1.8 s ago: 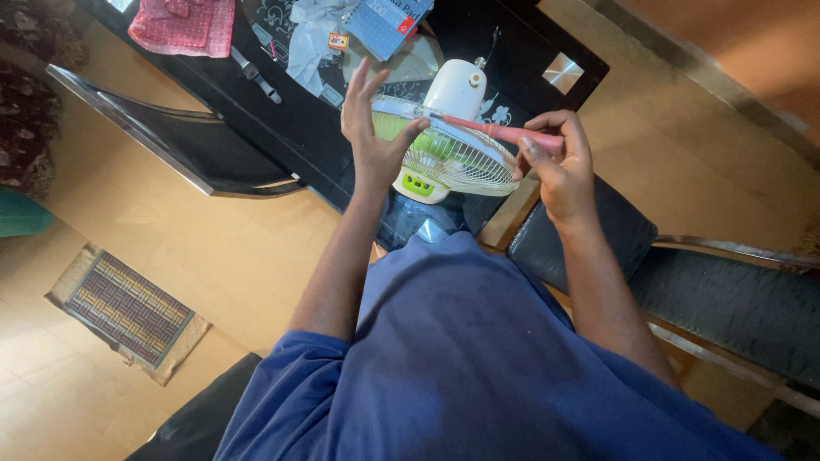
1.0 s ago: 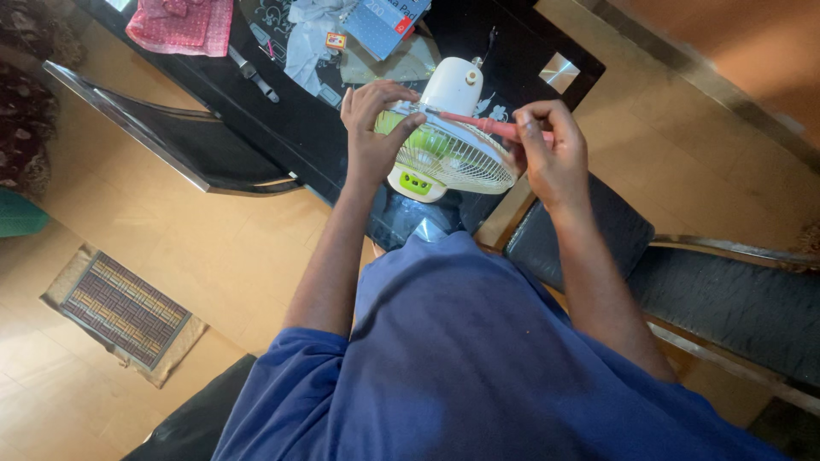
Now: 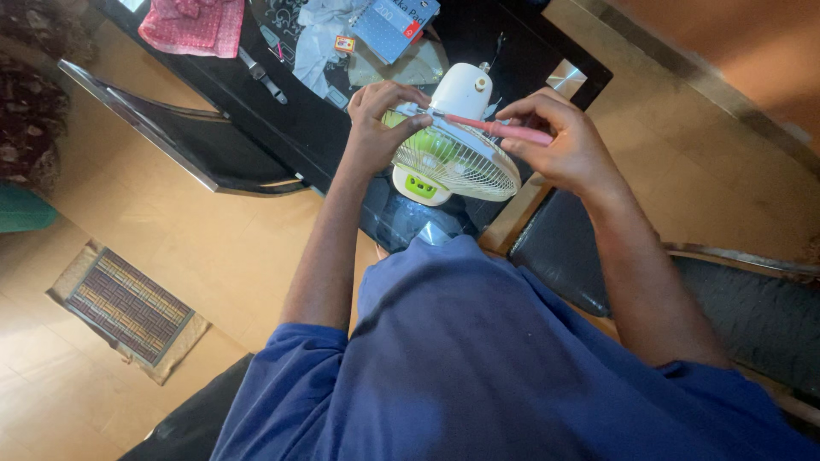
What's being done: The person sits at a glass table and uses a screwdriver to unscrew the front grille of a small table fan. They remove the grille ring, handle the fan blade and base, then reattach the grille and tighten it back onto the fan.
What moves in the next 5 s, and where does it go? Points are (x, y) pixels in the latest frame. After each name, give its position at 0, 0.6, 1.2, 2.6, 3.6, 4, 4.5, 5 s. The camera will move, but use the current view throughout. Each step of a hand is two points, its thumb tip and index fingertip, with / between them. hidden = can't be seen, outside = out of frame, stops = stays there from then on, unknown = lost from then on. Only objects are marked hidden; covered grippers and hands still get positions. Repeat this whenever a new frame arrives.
white plastic grille ring: (461, 136) (460, 134) (459, 135) (462, 130) (464, 134) (465, 123) (464, 118) (453, 114)
left hand: (433, 124)/(424, 107) (429, 123)/(420, 107) (428, 123)/(419, 107) (432, 123)/(422, 107) (422, 122)/(414, 109) (431, 114)/(423, 107) (430, 108)/(417, 101) (419, 106)/(412, 97)
right hand: (503, 141)/(501, 119) (512, 123)/(501, 127) (511, 121)/(504, 126) (525, 120)/(536, 112) (551, 118)/(538, 134) (550, 114)/(538, 128) (547, 117)/(533, 133) (555, 117)/(540, 135)

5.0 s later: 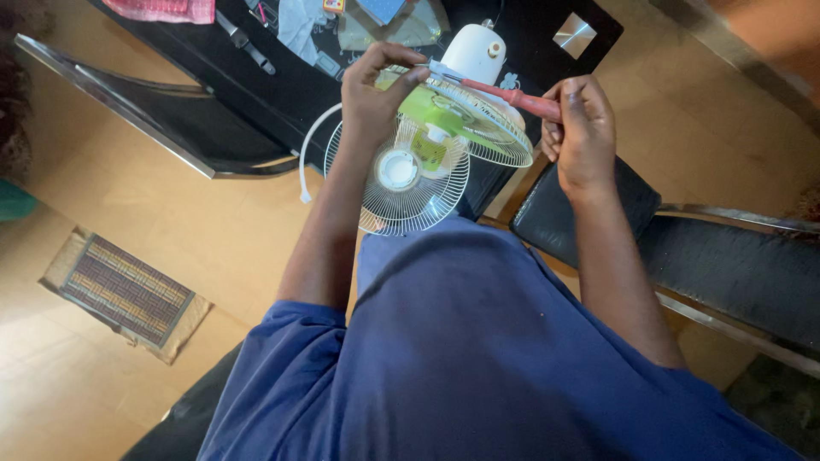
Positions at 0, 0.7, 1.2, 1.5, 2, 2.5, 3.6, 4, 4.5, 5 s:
pink screwdriver: (515, 97) (601, 157) (538, 186) (481, 188) (477, 104) (405, 53) (281, 58) (331, 93) (306, 76) (306, 76)
white plastic grille ring: (461, 82) (424, 73) (434, 69) (443, 66) (445, 61) (311, 79) (523, 68) (553, 81) (527, 76) (510, 52)
left hand: (424, 74)/(416, 64) (376, 78)/(370, 70) (383, 80)/(380, 73) (396, 74)/(389, 67) (399, 68)/(392, 59) (410, 64)/(404, 55) (495, 87)/(488, 74) (508, 112)/(501, 102) (489, 94)/(482, 87) (422, 89)/(410, 70)
right hand: (572, 82)/(554, 102) (670, 119)/(638, 161) (571, 159)/(551, 186) (499, 160)/(505, 183) (517, 79)/(493, 103) (431, 43)/(408, 42) (279, 96)/(284, 109) (324, 108)/(326, 118) (252, 1)/(257, 3) (381, 80)/(363, 86)

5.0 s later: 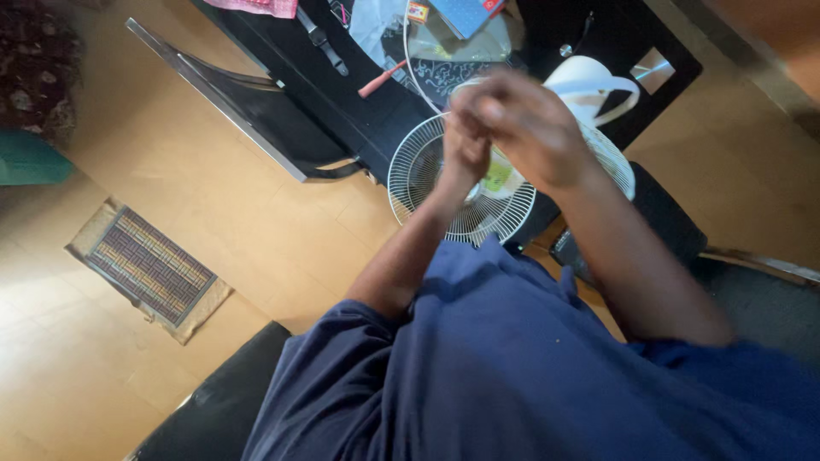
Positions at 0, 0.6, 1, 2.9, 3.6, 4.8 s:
round white wire front grille: (459, 182) (459, 182) (455, 183) (618, 236) (705, 191) (616, 87)
white plastic grille ring: (600, 85) (547, 61) (488, 72) (574, 169) (555, 66) (482, 67)
left hand: (500, 110)/(489, 89) (471, 88)/(465, 81) (469, 81)/(463, 74) (465, 49)/(457, 36) (486, 67)/(480, 58) (408, 112)/(402, 108)
right hand: (494, 106)/(471, 108) (500, 199)/(509, 201) (490, 199)/(491, 202) (627, 316)/(621, 313) (674, 252)/(665, 252) (607, 125)/(603, 130)

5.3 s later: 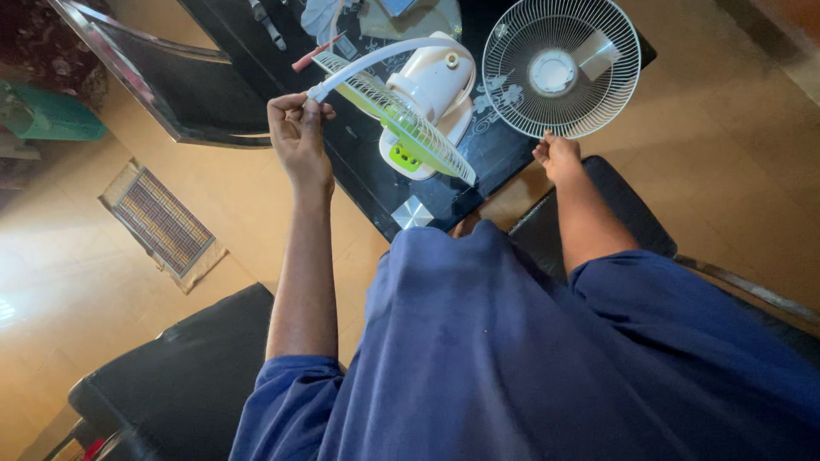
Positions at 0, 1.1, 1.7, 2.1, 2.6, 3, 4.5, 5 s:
white plastic grille ring: (382, 53) (442, 59) (440, 85) (452, 80) (461, 86) (447, 88) hidden hidden
left hand: (313, 101)/(305, 98) (398, 85)/(390, 78) (444, 94)/(435, 83) (453, 91)/(445, 81) (448, 96)/(445, 83) (444, 101)/(442, 88) unknown
right hand: (539, 114)/(536, 120) (528, 78)/(530, 62) (453, 99)/(439, 89) (465, 98)/(458, 80) (477, 103)/(479, 81) (455, 106)/(447, 85) unknown

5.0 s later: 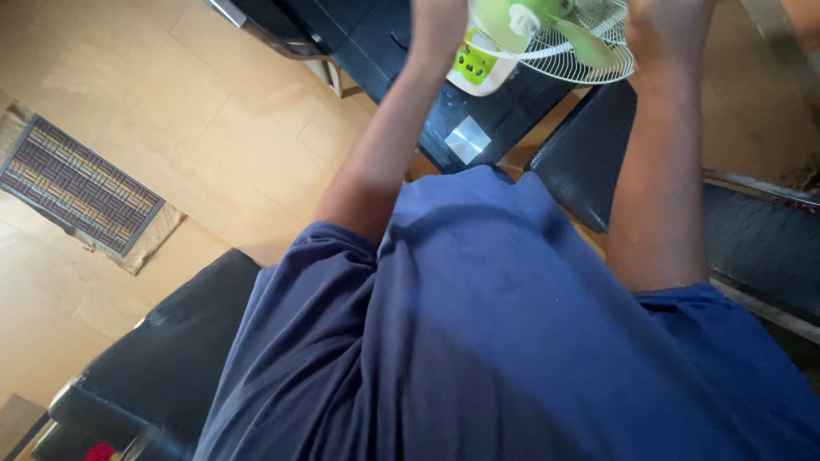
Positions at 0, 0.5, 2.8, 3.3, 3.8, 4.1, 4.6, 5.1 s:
white plastic grille ring: hidden (533, 65) outside outside outside outside outside outside

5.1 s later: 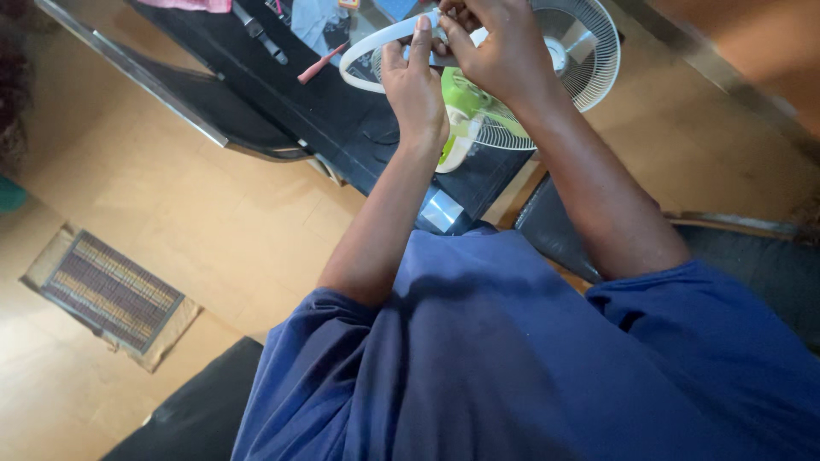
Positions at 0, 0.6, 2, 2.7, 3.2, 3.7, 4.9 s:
white plastic grille ring: (374, 41) (383, 31) (458, 46) (466, 105) (464, 32) (433, 47) (391, 118)
left hand: (419, 27)/(424, 24) (443, 15)/(446, 15) (411, 10)/(415, 22) (410, 70)/(424, 77) (413, 1)/(424, 13) outside (336, 167)/(350, 168)
right hand: (445, 24)/(445, 7) (468, 17)/(469, 10) (613, 43)/(619, 44) (594, 49)/(604, 39) (568, 26)/(573, 17) (563, 34)/(569, 26) (482, 147)/(483, 140)

